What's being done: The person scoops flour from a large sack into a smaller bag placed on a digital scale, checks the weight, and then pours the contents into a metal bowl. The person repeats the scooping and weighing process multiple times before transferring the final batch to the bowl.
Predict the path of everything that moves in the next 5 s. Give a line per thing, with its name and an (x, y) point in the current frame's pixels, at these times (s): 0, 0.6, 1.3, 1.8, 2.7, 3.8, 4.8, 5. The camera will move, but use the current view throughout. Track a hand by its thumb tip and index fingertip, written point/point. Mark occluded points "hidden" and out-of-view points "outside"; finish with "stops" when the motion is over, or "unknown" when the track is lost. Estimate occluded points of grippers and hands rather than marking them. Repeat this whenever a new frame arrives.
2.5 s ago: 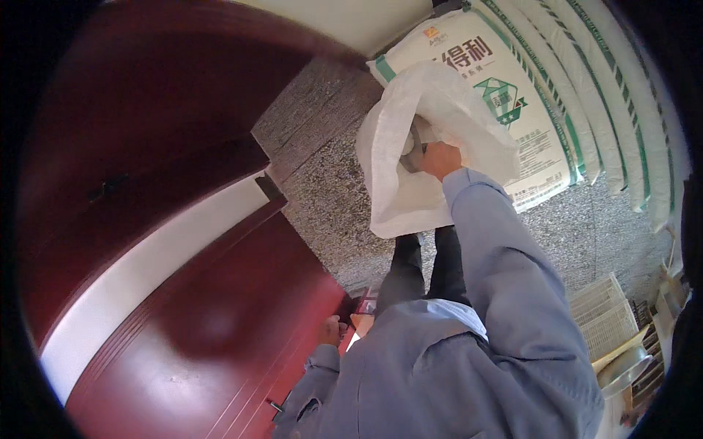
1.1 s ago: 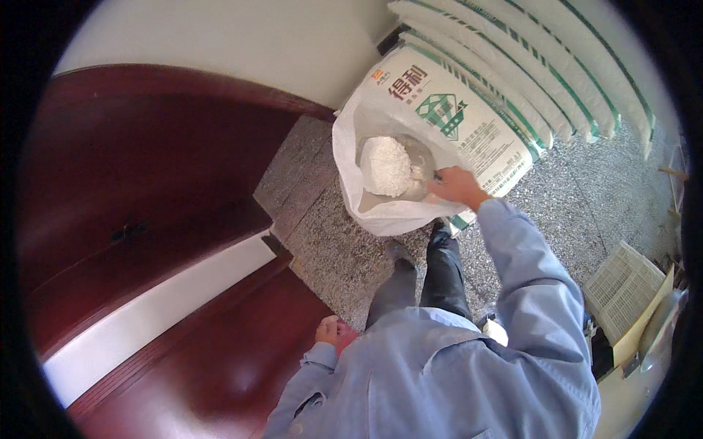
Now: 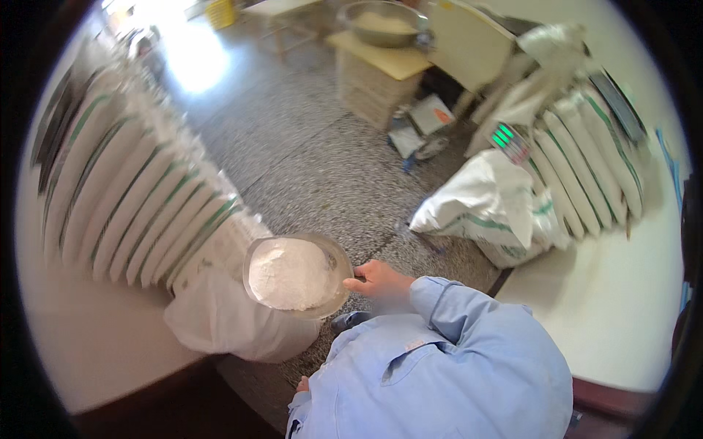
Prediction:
metal flour scoop: (305, 277) (452, 228) (451, 175) (430, 182) (423, 207) (467, 142) (525, 215) (514, 224)
left hand: (300, 371)/(307, 375) (420, 272)/(420, 269) (447, 211)/(449, 209) (442, 206)/(435, 199) (443, 229)/(428, 221) (468, 175)/(463, 169) (458, 182)/(461, 196) (431, 198)/(435, 212)
right hand: (347, 282)/(352, 281) (478, 261)/(473, 259) (481, 207)/(477, 209) (531, 166)/(537, 169) (509, 155)/(520, 171) (497, 187)/(490, 187) (534, 236)/(530, 240) (524, 242)/(520, 248)

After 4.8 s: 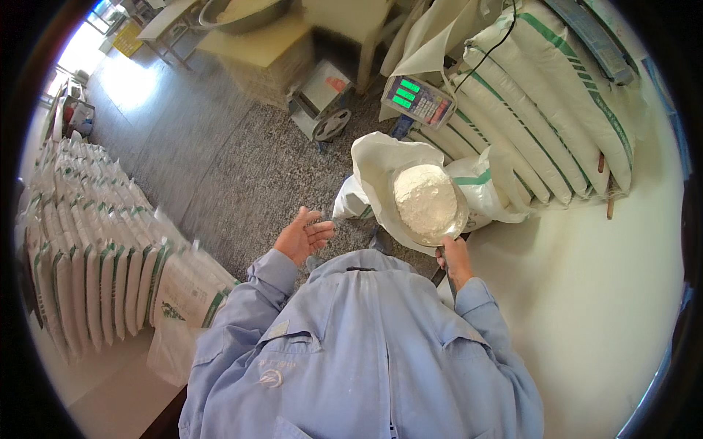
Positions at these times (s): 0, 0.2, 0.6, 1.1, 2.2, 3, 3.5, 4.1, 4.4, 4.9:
metal flour scoop: (429, 209) (420, 217) (418, 212) (416, 206) (412, 202) (411, 202) (412, 201) (410, 199) (415, 203) (418, 204)
left hand: (303, 208)/(322, 214) (288, 226)/(304, 234) (284, 239)/(300, 246) (286, 243)/(302, 249) (278, 245)/(293, 249) stops
right hand: (444, 237)/(438, 243) (436, 241)/(432, 248) (432, 229)/(429, 237) (431, 221)/(429, 230) (427, 217)/(424, 227) (426, 214)/(422, 225) (428, 215)/(423, 226) (427, 213)/(423, 224) (433, 220)/(428, 230) (437, 226)/(430, 235)

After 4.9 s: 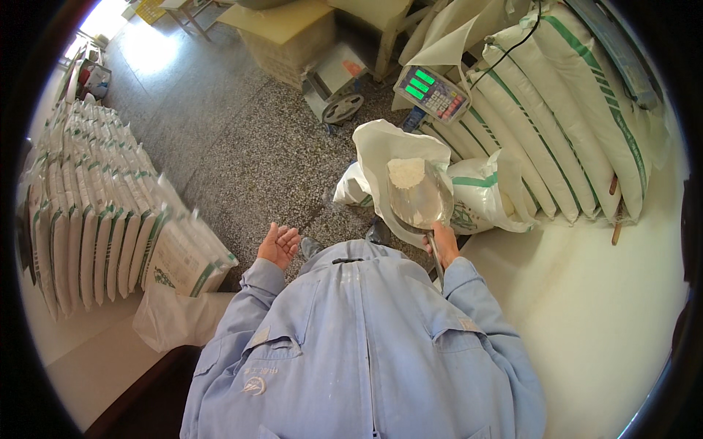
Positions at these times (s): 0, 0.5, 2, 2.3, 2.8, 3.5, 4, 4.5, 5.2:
metal flour scoop: (417, 198) (420, 200) (413, 176) (310, 186) (137, 267) (142, 306) (191, 251) (455, 182) (522, 220)
left hand: (271, 223)/(285, 228) (274, 221)/(288, 227) (280, 257)/(294, 259) (255, 292)/(268, 288) (295, 379)/(305, 369) (327, 369)/(334, 366) (272, 351)/(280, 351) (276, 286)/(276, 288) (273, 268)/(273, 272)
right hand: (435, 223)/(426, 231) (437, 229)/(428, 238) (444, 210)/(440, 209) (353, 203)/(350, 200) (142, 255)/(152, 257) (141, 298)/(138, 290) (217, 250)/(220, 246) (465, 228)/(458, 236) (522, 239)/(517, 245)

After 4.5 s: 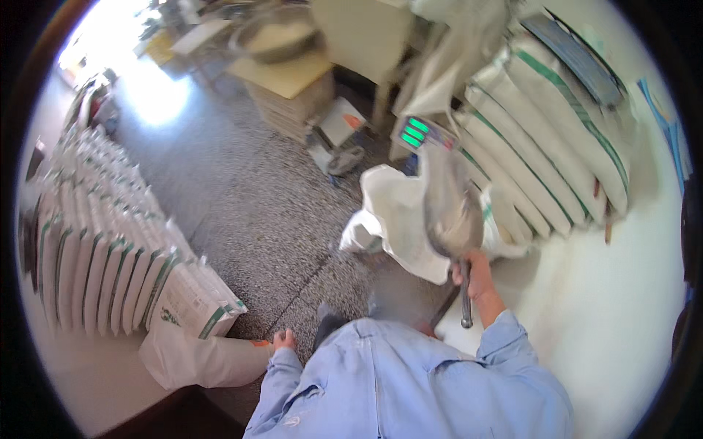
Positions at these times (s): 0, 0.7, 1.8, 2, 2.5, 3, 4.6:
metal flour scoop: (453, 214) (518, 244) (499, 239) (490, 236) (484, 236) (479, 225) (499, 236)
left hand: (288, 329)/(288, 331) (285, 311)/(284, 315) (302, 375)/(291, 377) (311, 382)/(300, 383) (311, 378)/(302, 380) (309, 371)/(299, 371) (310, 297)/(307, 305)
right hand: (466, 253)/(460, 262) (520, 262)/(517, 268) (509, 243)/(509, 245) (501, 239)/(502, 242) (493, 240)/(493, 243) (481, 234)/(483, 237) (507, 256)/(505, 263)

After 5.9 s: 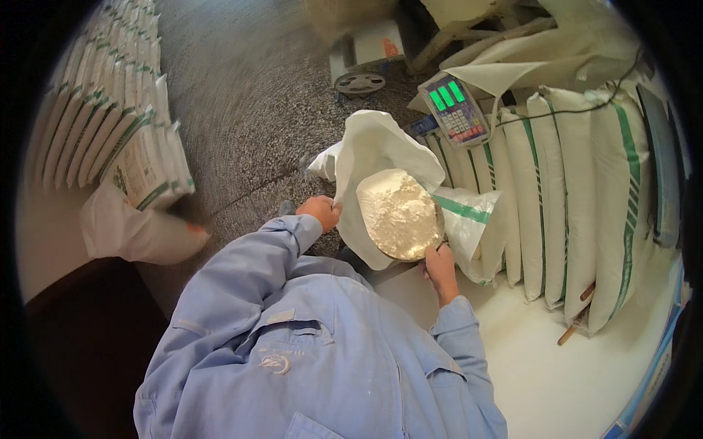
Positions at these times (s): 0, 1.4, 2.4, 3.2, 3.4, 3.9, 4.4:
metal flour scoop: (402, 217) (513, 272) (446, 222) (447, 219) (450, 214) (461, 233) (467, 247)
left hand: (340, 206)/(332, 210) (329, 195)/(327, 207) (224, 241)/(214, 247) (249, 241)/(235, 244) (253, 233)/(240, 237) (257, 220)/(247, 225) (258, 224)/(249, 229)
right hand: (429, 249)/(424, 254) (517, 299)/(511, 306) (452, 223)/(455, 225) (448, 227)/(448, 228) (455, 231)/(454, 233) (463, 259)/(458, 262) (465, 273)/(458, 275)

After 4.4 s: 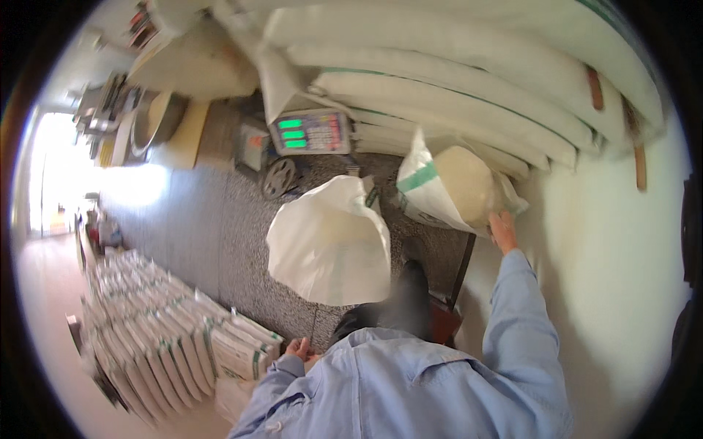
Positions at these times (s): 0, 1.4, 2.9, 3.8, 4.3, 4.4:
metal flour scoop: (470, 191) (401, 240) (374, 231) (364, 231) stops
left hand: (306, 339)/(308, 345) (314, 328)/(319, 332) (312, 342)/(317, 345) stops
right hand: (493, 215)/(492, 221) (437, 269)/(436, 275) (407, 244)/(416, 251) (393, 242)/(405, 253) stops

